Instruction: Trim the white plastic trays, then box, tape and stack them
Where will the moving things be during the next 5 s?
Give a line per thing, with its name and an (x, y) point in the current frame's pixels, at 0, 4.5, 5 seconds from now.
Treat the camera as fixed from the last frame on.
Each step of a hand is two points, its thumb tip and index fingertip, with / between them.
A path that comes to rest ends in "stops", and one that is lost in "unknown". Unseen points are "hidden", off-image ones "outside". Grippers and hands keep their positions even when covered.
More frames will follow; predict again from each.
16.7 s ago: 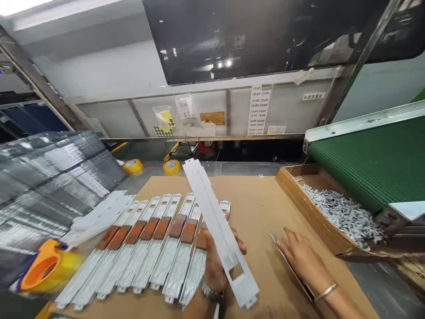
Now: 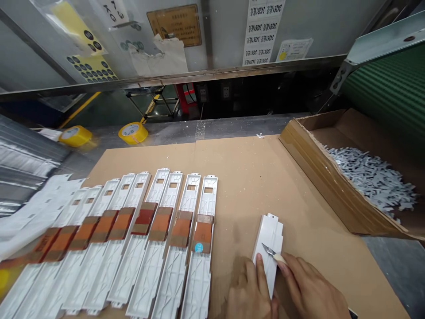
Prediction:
white plastic tray: (266, 270) outside outside
craft knife with cream handle: (286, 264) outside outside
left hand: (269, 294)/(258, 255) outside/(157, 313) outside

